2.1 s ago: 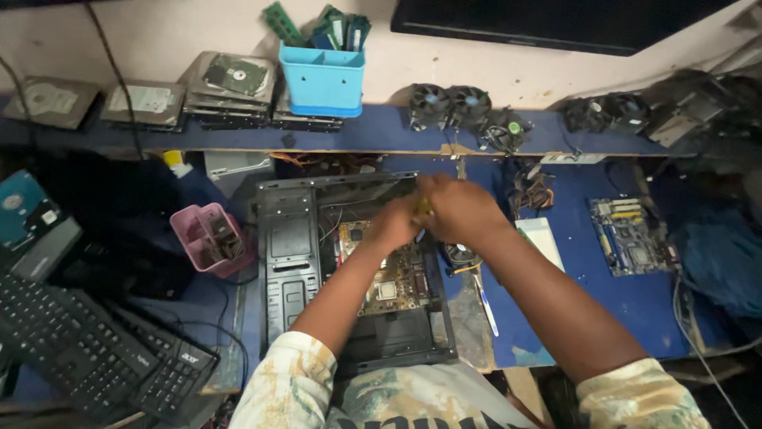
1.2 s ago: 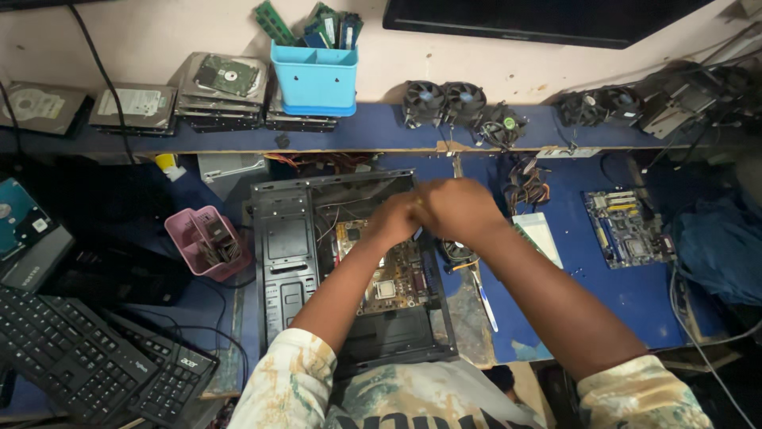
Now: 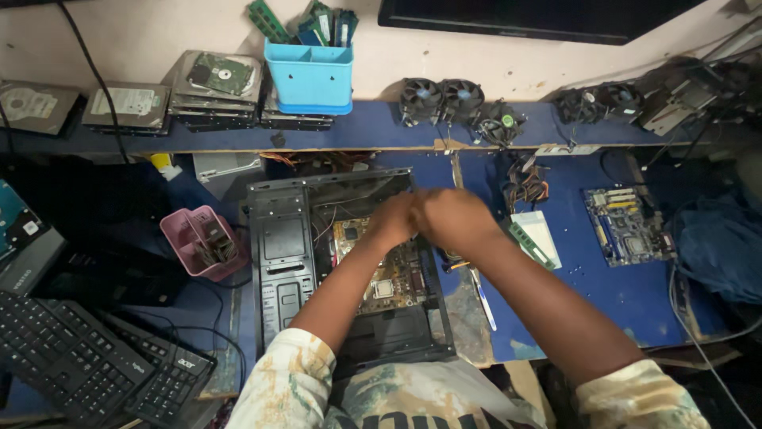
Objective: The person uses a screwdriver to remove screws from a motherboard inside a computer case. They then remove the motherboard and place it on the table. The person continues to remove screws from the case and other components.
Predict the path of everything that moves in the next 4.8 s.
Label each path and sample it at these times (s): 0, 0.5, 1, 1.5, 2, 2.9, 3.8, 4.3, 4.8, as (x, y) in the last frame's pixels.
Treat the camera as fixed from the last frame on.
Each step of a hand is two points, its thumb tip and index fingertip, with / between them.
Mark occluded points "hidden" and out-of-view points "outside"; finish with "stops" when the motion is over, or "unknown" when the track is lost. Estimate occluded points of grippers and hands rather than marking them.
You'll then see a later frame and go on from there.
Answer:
yellow-handled screwdriver: (416, 214) (417, 222) (423, 230) (540, 274) (555, 301) (637, 302) (438, 220) hidden hidden
left hand: (421, 218)/(419, 204) (426, 221)/(420, 203) (395, 261)/(383, 230) (381, 271)/(383, 259) (378, 272)/(383, 258) (380, 277)/(384, 261) (336, 321)/(328, 301) (342, 315)/(330, 294) (393, 284)/(388, 262)
right hand: (423, 217)/(429, 211) (420, 230)/(425, 200) (427, 236)/(426, 217) (568, 274)/(581, 263) (586, 298)/(601, 289) (685, 298)/(693, 286) (439, 220)/(440, 218) (436, 235)/(439, 236) (423, 252)/(432, 237)

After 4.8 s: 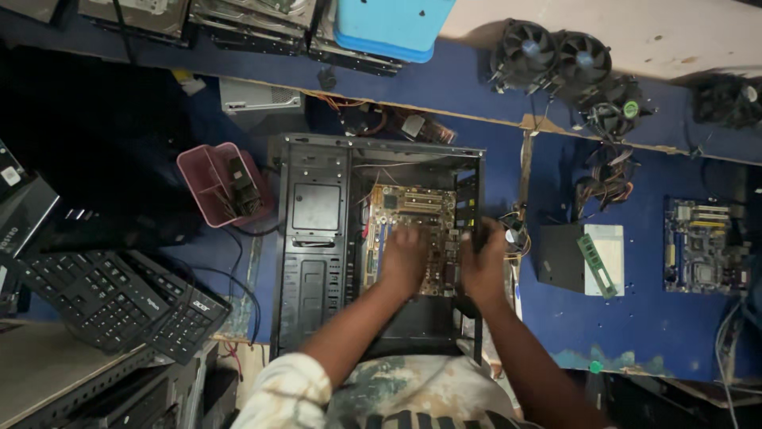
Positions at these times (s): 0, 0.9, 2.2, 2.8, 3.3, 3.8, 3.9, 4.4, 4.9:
left hand: (419, 254)/(419, 227) (422, 254)/(418, 234) (411, 259)/(414, 245) (412, 249)/(417, 240) stops
right hand: (466, 239)/(481, 223) (460, 238)/(479, 219) (468, 240)/(482, 226) (488, 254)/(498, 245) (470, 285)/(479, 274) (469, 285)/(481, 273) (469, 285)/(482, 273) (468, 283)/(481, 272) (469, 313)/(461, 307)

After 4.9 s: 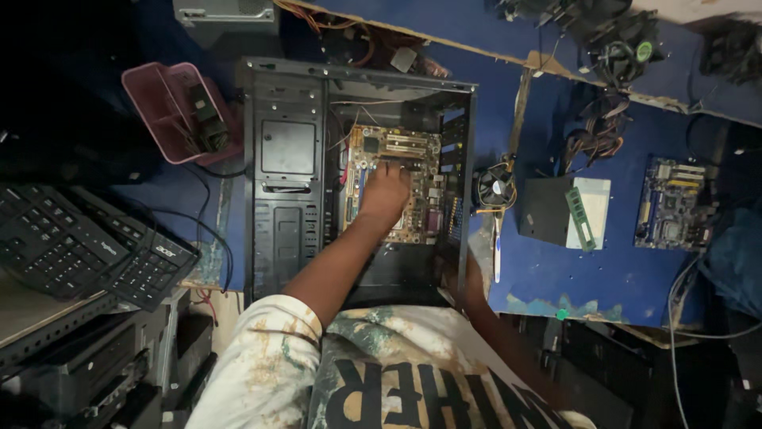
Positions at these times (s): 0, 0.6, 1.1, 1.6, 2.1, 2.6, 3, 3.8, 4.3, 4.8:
left hand: (397, 190)/(400, 177) (422, 232)/(423, 224) (430, 244)/(435, 238) (433, 238)/(438, 230) (393, 190)/(395, 178) (392, 192)/(397, 179) (420, 139)/(425, 128) (423, 137)/(422, 133) (421, 139)/(422, 127) (426, 134)/(423, 130)
right hand: (452, 257)/(444, 251) (468, 248)/(460, 244) (464, 251)/(461, 242) (463, 250)/(461, 242) (466, 250)/(463, 242) (466, 250)/(463, 243) (464, 251)/(462, 245) (460, 253)/(459, 245) (460, 250)/(458, 243) (391, 224)/(394, 199)

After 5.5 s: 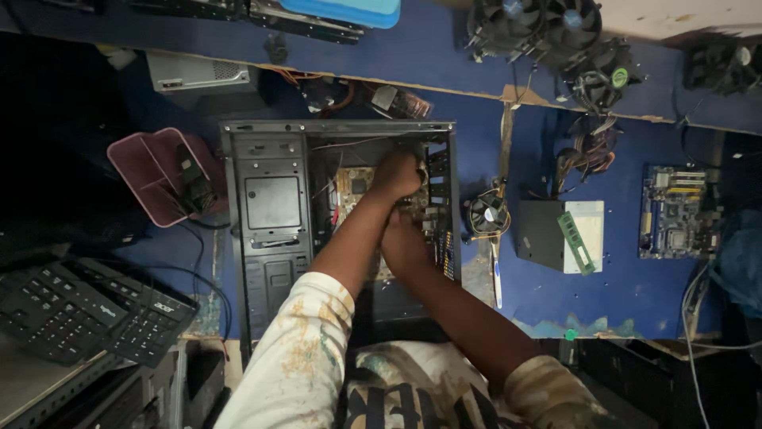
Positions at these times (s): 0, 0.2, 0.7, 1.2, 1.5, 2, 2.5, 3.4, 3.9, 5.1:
yellow-handled screwdriver: hidden hidden hidden hidden hidden (457, 197) (457, 197) (508, 161) (492, 169) (492, 179)
left hand: (419, 172)/(416, 168) (419, 172)/(416, 167) (417, 177)/(416, 165) (420, 169)/(413, 156) (412, 163)/(410, 151) (420, 177)/(414, 169) (390, 234)/(390, 214) (503, 195)/(513, 150) (495, 188)/(499, 162) (496, 200)/(490, 187)
right hand: (383, 230)/(390, 214) (385, 228)/(389, 221) (379, 232)/(386, 212) (400, 293)/(397, 272) (487, 277)/(489, 271) (482, 285)/(490, 283) (442, 270)/(445, 258) (447, 201)/(444, 175) (468, 194)/(469, 177) (492, 228)/(496, 177)

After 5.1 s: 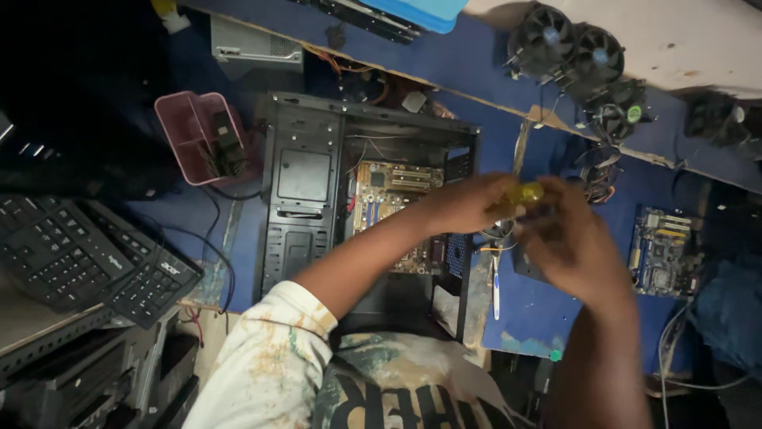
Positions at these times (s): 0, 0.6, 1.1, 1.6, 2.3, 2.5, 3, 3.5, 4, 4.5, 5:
yellow-handled screwdriver: (514, 197) (507, 215) (498, 209) (498, 204) (501, 210) (499, 206) (492, 205) (491, 209) (486, 210) stops
left hand: (521, 213)/(515, 201) (497, 230)/(510, 210) (507, 226)/(517, 206) (505, 227)/(516, 206) (511, 223)/(523, 195) (509, 223)/(517, 199) (403, 224)/(409, 199) (402, 220)/(402, 212) (401, 219)/(402, 209) (401, 218)/(406, 206) (424, 229)/(425, 197)
right hand: (525, 233)/(533, 188) (518, 233)/(538, 215) (540, 245)/(499, 210) (526, 215)/(525, 203) (515, 242)/(506, 196) (528, 250)/(488, 223) (521, 223)/(512, 206) (521, 231)/(502, 194) (518, 230)/(489, 188) (514, 242)/(484, 210) (491, 230)/(502, 202)

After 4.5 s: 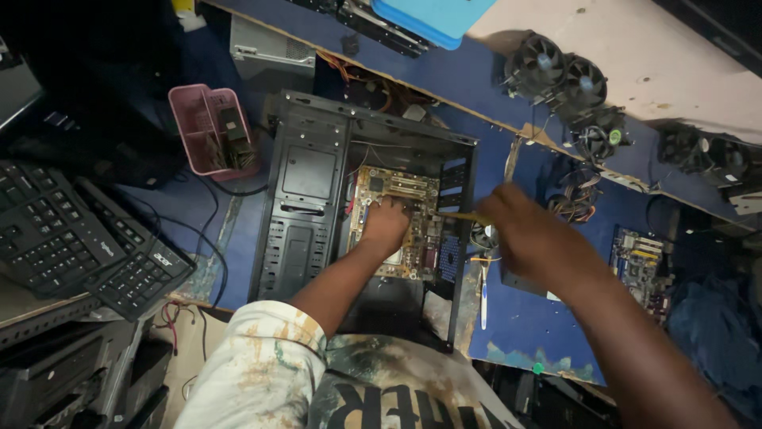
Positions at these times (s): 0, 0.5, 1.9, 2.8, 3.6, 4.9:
yellow-handled screwdriver: (476, 217) (478, 219) (484, 216) (484, 205) (476, 207) (491, 202)
left hand: (396, 229)/(401, 219) (419, 238)/(421, 208) (489, 214)/(499, 173) (488, 214)/(503, 169) (482, 214)/(490, 191) (482, 206)/(490, 192)
right hand: (508, 240)/(480, 211) (487, 229)/(496, 206) (499, 246)/(492, 230) (486, 208)/(516, 200) (485, 213)/(495, 200) (501, 216)/(506, 191)

